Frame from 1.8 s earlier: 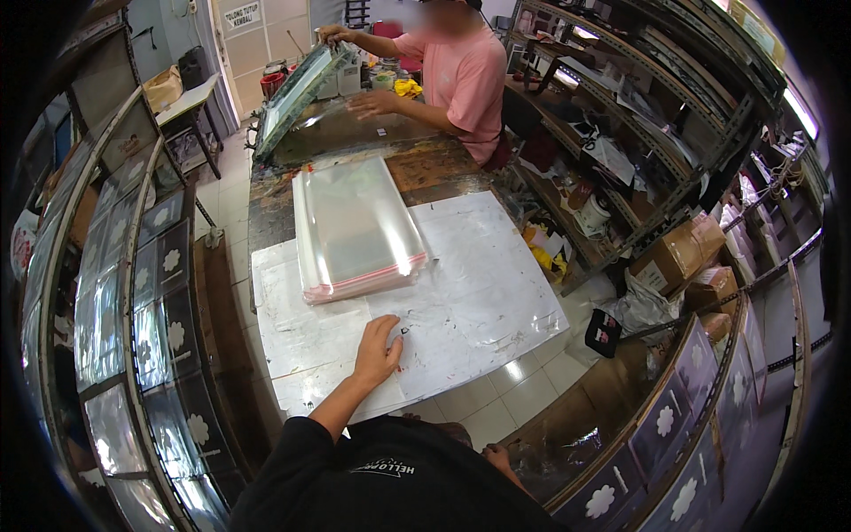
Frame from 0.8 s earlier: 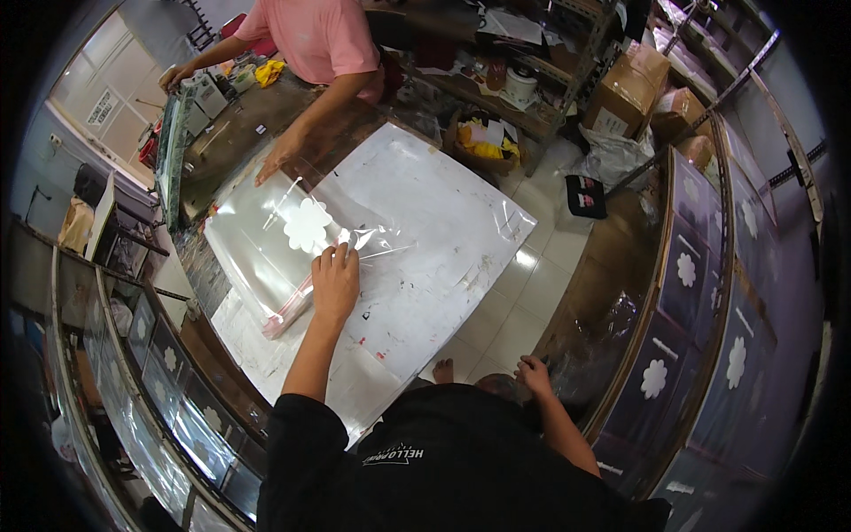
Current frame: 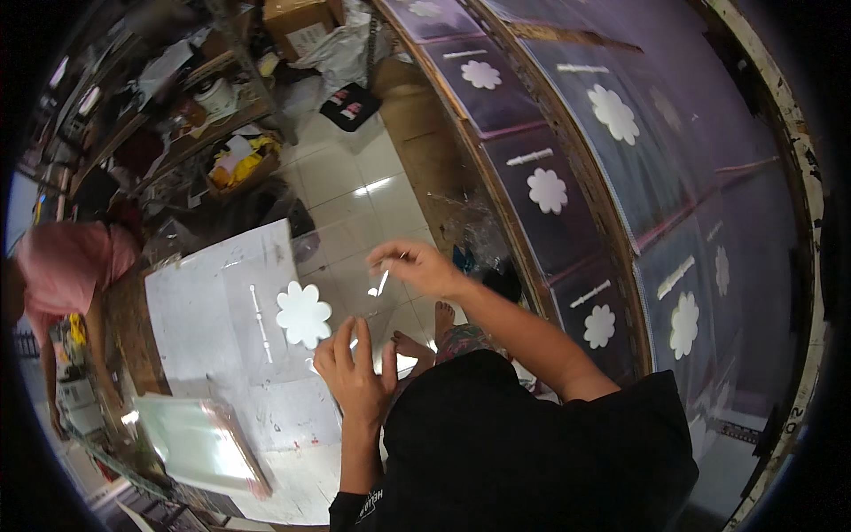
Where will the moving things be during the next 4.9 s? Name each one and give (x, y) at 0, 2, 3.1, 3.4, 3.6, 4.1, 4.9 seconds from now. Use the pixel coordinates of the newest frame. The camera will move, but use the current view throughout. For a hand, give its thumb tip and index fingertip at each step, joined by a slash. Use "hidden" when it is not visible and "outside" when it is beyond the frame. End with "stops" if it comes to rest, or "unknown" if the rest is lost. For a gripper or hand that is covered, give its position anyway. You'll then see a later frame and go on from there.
clear plastic bag with white flower print: (304, 315) (652, 297) hidden hidden hidden hidden hidden
left hand: (385, 346)/(364, 325) (436, 408)/(433, 405) (444, 378)/(431, 366) (362, 442)/(341, 436) (339, 468)/(317, 467) (346, 463)/(318, 462) (245, 490)/(221, 501)
right hand: (383, 266)/(370, 260) (655, 226)/(660, 220) (455, 260)/(445, 257) (408, 353)/(401, 347) (408, 384)/(400, 379) (421, 381)/(412, 372) (410, 375)/(402, 367)

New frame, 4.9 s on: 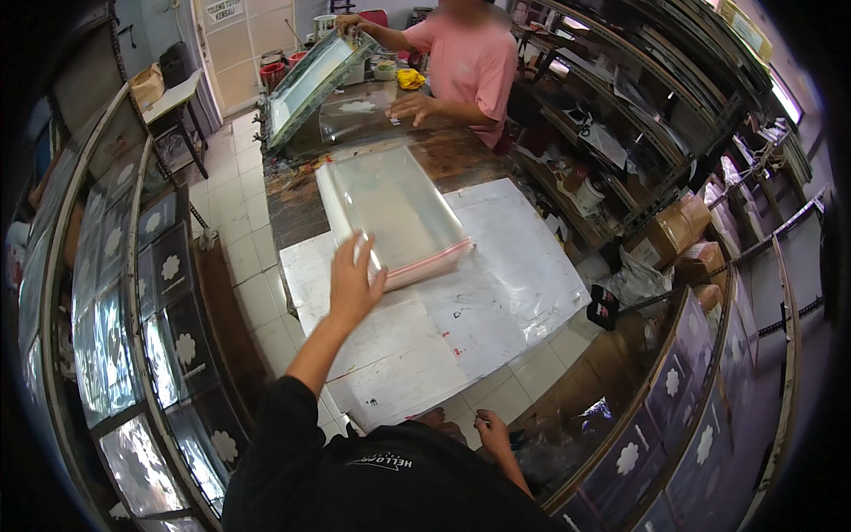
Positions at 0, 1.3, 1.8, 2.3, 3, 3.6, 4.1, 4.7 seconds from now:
clear plastic bag with white flower print: (356, 106) (485, 287) (512, 402) (580, 435) (620, 455) (621, 461) (620, 461) (629, 456)
left hand: (382, 270)/(371, 237) (458, 353)/(480, 343) (488, 473)/(511, 473) (505, 400)/(519, 388) (467, 353)/(474, 336) unknown
right hand: (477, 420)/(478, 411) (502, 382)/(500, 360) (525, 437)/(527, 427) (594, 462)/(605, 447) (594, 506)/(599, 509) (589, 510)/(591, 511) (588, 510)/(590, 511) (590, 502)/(596, 502)

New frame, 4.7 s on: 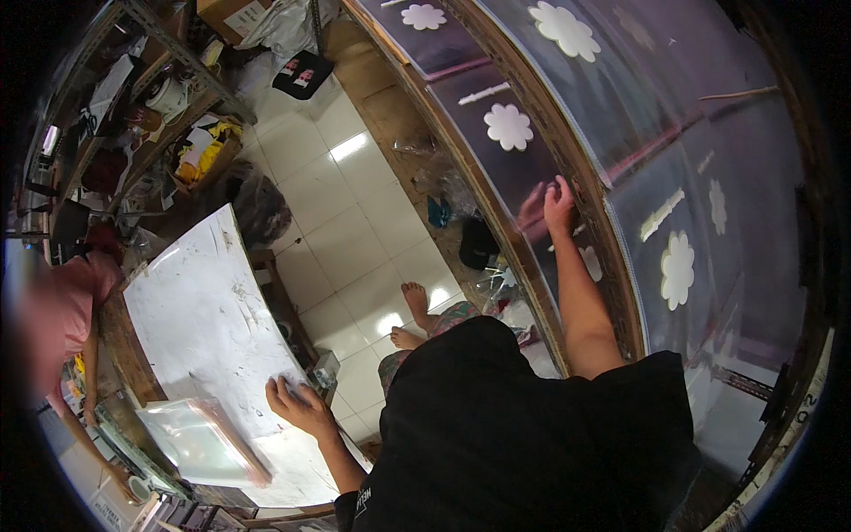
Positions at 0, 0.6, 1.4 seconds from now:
right hand: (550, 187)/(555, 178) (531, 203)/(532, 191) (471, 327)/(469, 320)

